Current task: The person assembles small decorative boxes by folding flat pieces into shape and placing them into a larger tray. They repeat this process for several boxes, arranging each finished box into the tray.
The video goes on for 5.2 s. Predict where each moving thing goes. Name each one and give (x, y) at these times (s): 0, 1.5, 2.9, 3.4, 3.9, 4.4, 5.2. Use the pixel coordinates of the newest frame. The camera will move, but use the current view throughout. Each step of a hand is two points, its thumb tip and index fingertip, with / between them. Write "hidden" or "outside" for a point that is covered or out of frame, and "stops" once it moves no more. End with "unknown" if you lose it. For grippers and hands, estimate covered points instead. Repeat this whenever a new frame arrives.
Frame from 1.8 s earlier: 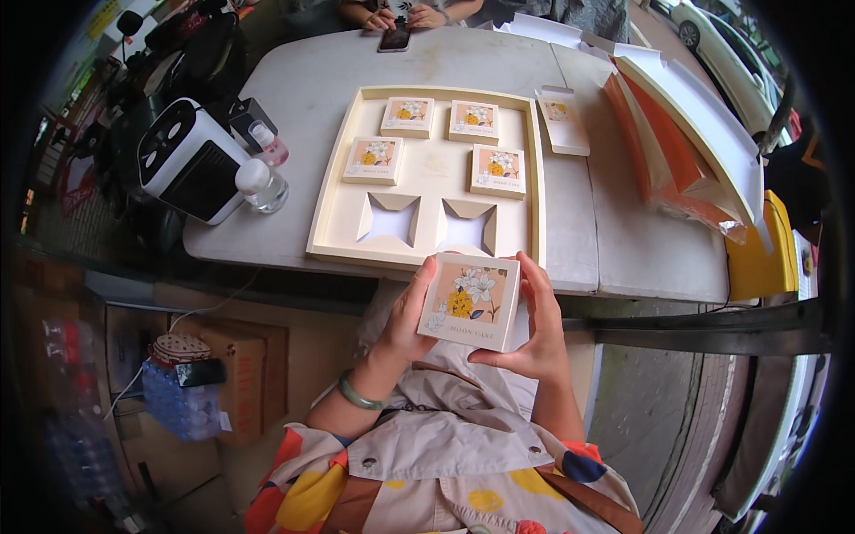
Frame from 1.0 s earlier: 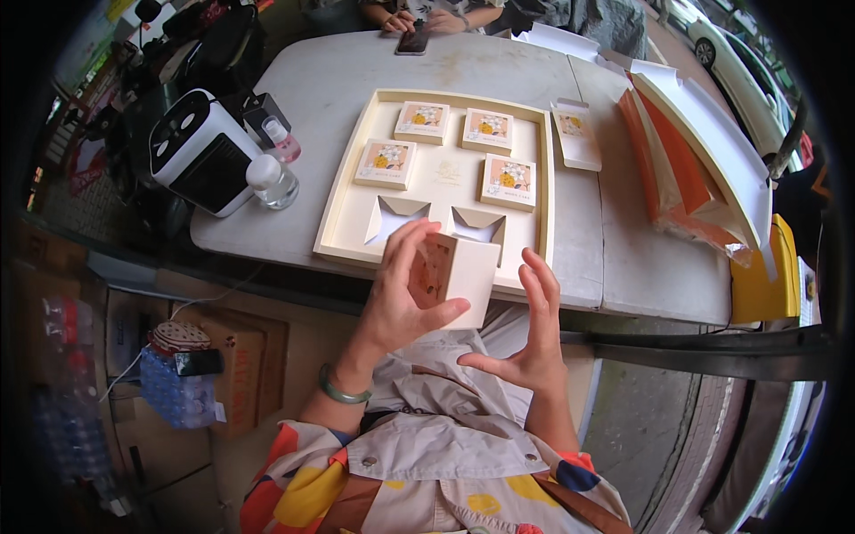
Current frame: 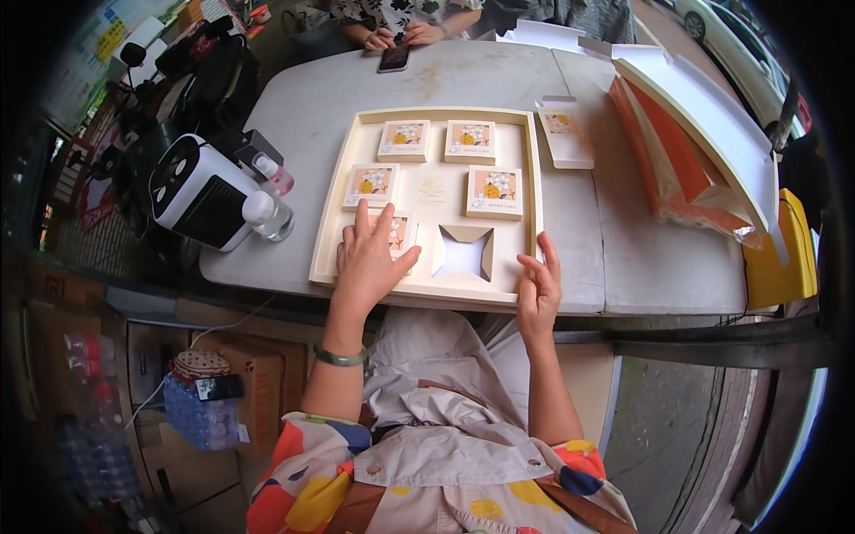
small floral mooncake box with orange back: (565, 132) (565, 132) (595, 137) (478, 256) (477, 315) (465, 309) (485, 305)
left hand: (415, 252)/(385, 207) (413, 255)/(387, 217) (434, 282)/(401, 236) (465, 285)/(463, 258) (453, 309)/(458, 304) (433, 290)/(448, 295) (449, 325)/(460, 284)
right hand: (531, 280)/(517, 260) (540, 282)/(525, 262) (583, 166)/(611, 150) (474, 355)/(524, 307) (508, 308)/(500, 302) (502, 311)/(494, 317) (487, 316)/(532, 261)

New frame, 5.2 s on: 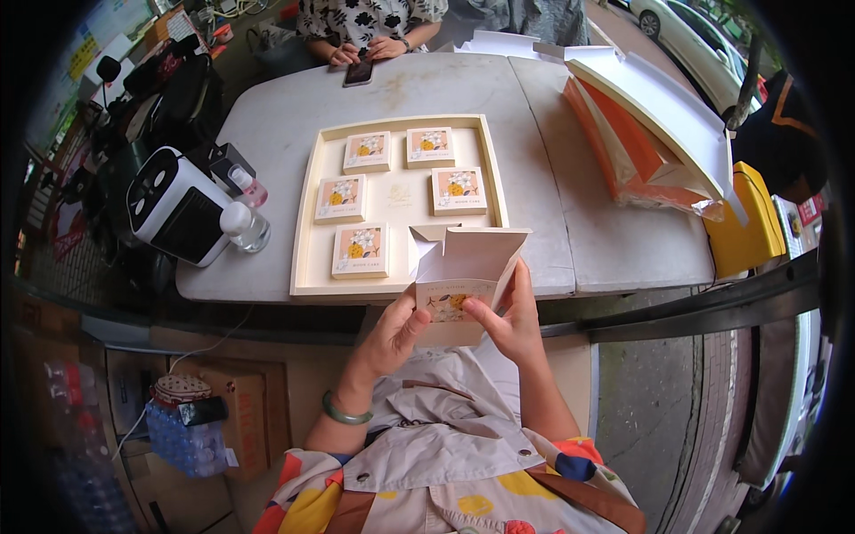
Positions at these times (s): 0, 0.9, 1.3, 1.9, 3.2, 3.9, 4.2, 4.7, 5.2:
small floral mooncake box with orange back: (461, 291) (448, 305) (453, 284) (465, 292) (476, 339) (476, 324) (473, 334) stops
left hand: (430, 310)/(435, 273) (425, 286)/(428, 278) (427, 297)/(427, 286) (448, 312)/(413, 252) (445, 370)/(450, 300) (445, 358)/(441, 287) (448, 363)/(446, 297) (447, 369)/(446, 303) (442, 349)/(444, 304)
right hand: (463, 302)/(500, 247) (475, 303)/(469, 310) (476, 300)/(469, 306) (489, 301)/(513, 246) (487, 366)/(505, 266) (482, 330)/(503, 272) (489, 336)/(493, 302) (483, 336)/(495, 315) (486, 335)/(496, 307)

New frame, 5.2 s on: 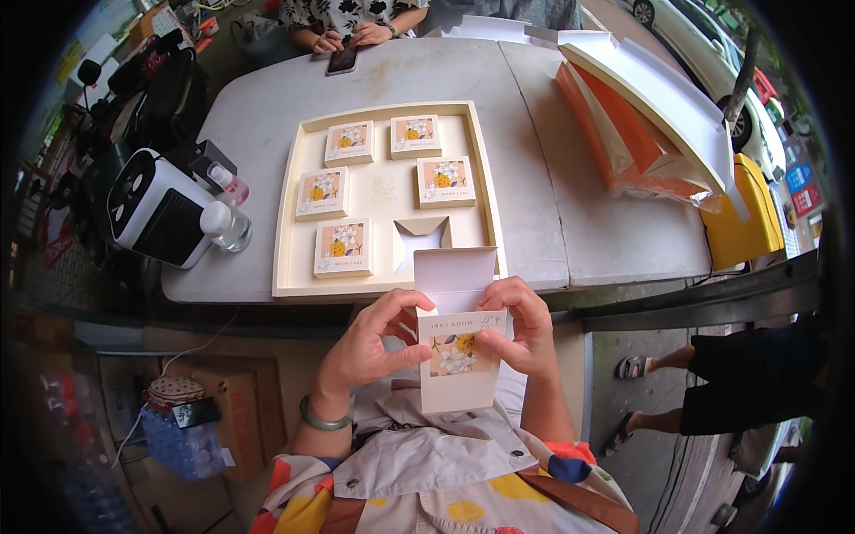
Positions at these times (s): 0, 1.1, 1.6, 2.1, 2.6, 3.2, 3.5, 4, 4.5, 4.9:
small floral mooncake box with orange back: (458, 342) (446, 348) (447, 345) (447, 348) (448, 339) (441, 336) (444, 324) (449, 301) (451, 308) (444, 303)
left hand: (430, 354)/(431, 306) (411, 342)/(416, 313) (413, 341)/(415, 302) (413, 337)/(416, 295) (413, 336)/(419, 294) (422, 315)/(421, 289) (430, 317)/(410, 269) (458, 338)/(426, 263) (456, 344)/(432, 270) (466, 337)/(417, 267)
right hand: (476, 338)/(486, 309) (472, 334)/(475, 316) (480, 322)/(489, 266) (474, 336)/(480, 305) (474, 329)/(468, 301) (466, 320)/(459, 295) (473, 308)/(467, 288) (463, 312)/(479, 298) (479, 304)/(484, 288) (452, 328)/(461, 283)

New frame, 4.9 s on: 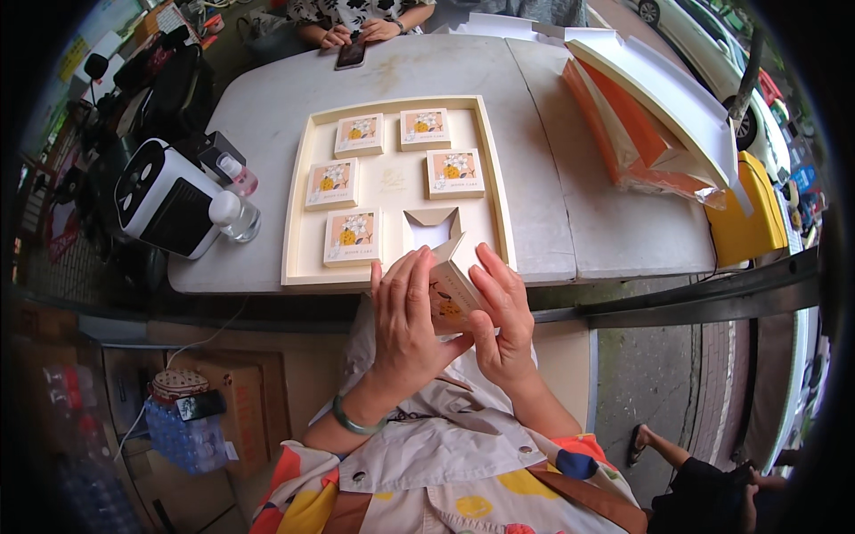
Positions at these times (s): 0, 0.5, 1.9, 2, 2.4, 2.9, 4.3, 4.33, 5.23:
small floral mooncake box with orange back: (453, 288) (454, 292) (467, 323) (467, 325) (466, 323) (464, 329) (460, 334) (460, 334) (457, 320)
left hand: (474, 324)/(426, 251) (479, 328)/(427, 248) (459, 358)/(437, 299) (458, 358)/(433, 303) (454, 364)/(433, 292) (450, 365)/(433, 304) (434, 350)/(423, 300) (434, 349)/(423, 300) (439, 317)/(431, 267)
right hand: (461, 313)/(469, 268) (462, 307)/(469, 264) (472, 343)/(493, 307) (471, 345)/(492, 310) (469, 346)/(491, 295) (468, 351)/(487, 303) (479, 346)/(493, 304) (479, 346)/(493, 304) (467, 328)/(464, 293)

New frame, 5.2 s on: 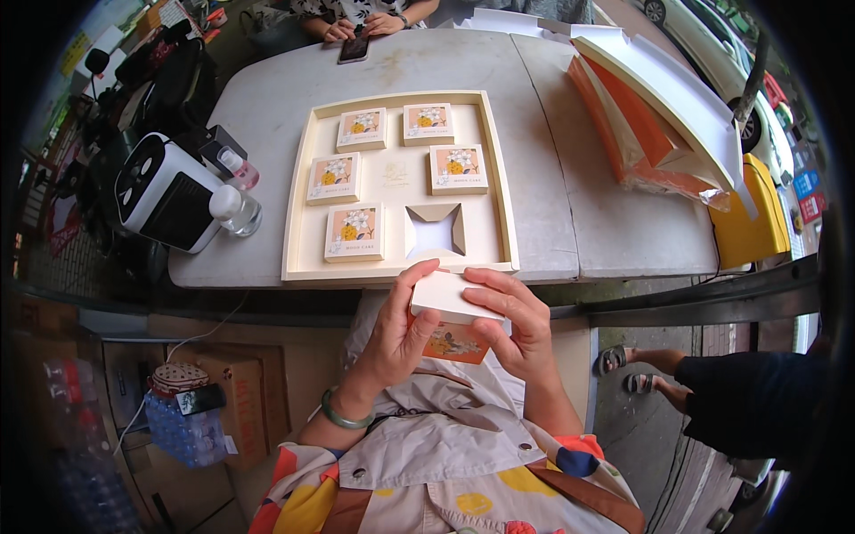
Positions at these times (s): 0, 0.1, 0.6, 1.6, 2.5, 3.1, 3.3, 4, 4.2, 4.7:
small floral mooncake box with orange back: (458, 318) (458, 318) (462, 288) (456, 291) (449, 285) (462, 287) (489, 278) (485, 295) (499, 290) (426, 211)
left hand: (441, 315)/(433, 265) (443, 314)/(434, 265) (476, 330)/(438, 252) (470, 315)/(439, 250) (467, 303)/(424, 246) (478, 321)/(449, 250) (473, 346)/(416, 232) (494, 350)/(441, 243) (493, 360)/(443, 248) (439, 265)/(402, 174)
right hand: (468, 326)/(466, 291) (466, 325)/(463, 293) (489, 282)/(491, 253) (472, 289)/(480, 265) (447, 319)/(452, 280) (474, 302)/(474, 269) (532, 264)/(518, 238) (558, 300)/(511, 238) (573, 273)/(518, 237) (508, 283)/(533, 223)

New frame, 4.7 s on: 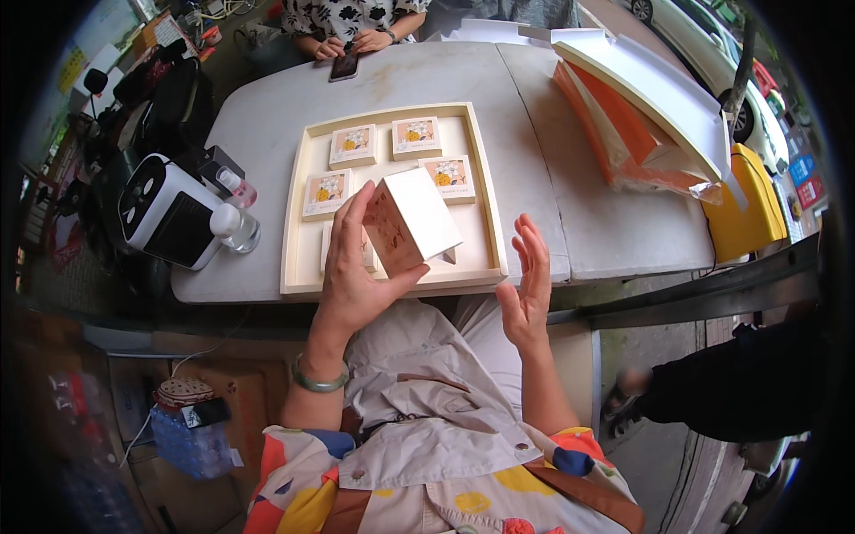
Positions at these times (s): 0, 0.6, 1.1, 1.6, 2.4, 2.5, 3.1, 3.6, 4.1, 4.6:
small floral mooncake box with orange back: (410, 223) (428, 232) (429, 235) (431, 235) (442, 234) (445, 234) (439, 240) (435, 240) stops
left hand: (426, 273)/(386, 189) (421, 262)/(440, 211) (419, 265)/(443, 217) (417, 265)/(443, 218) (444, 285)/(446, 206) (453, 302)/(445, 209) (453, 311)/(445, 223) (455, 299)/(445, 223) (482, 269)/(466, 194) (475, 181)/(451, 145)
right hand: (493, 288)/(516, 229) (477, 259)/(484, 242) (477, 260)/(484, 242) (477, 261)/(484, 242) (484, 260)/(489, 242) (484, 261)/(489, 242) (489, 260)/(492, 240) (491, 257)/(493, 240) (509, 257)/(524, 231) (496, 259)/(507, 236)

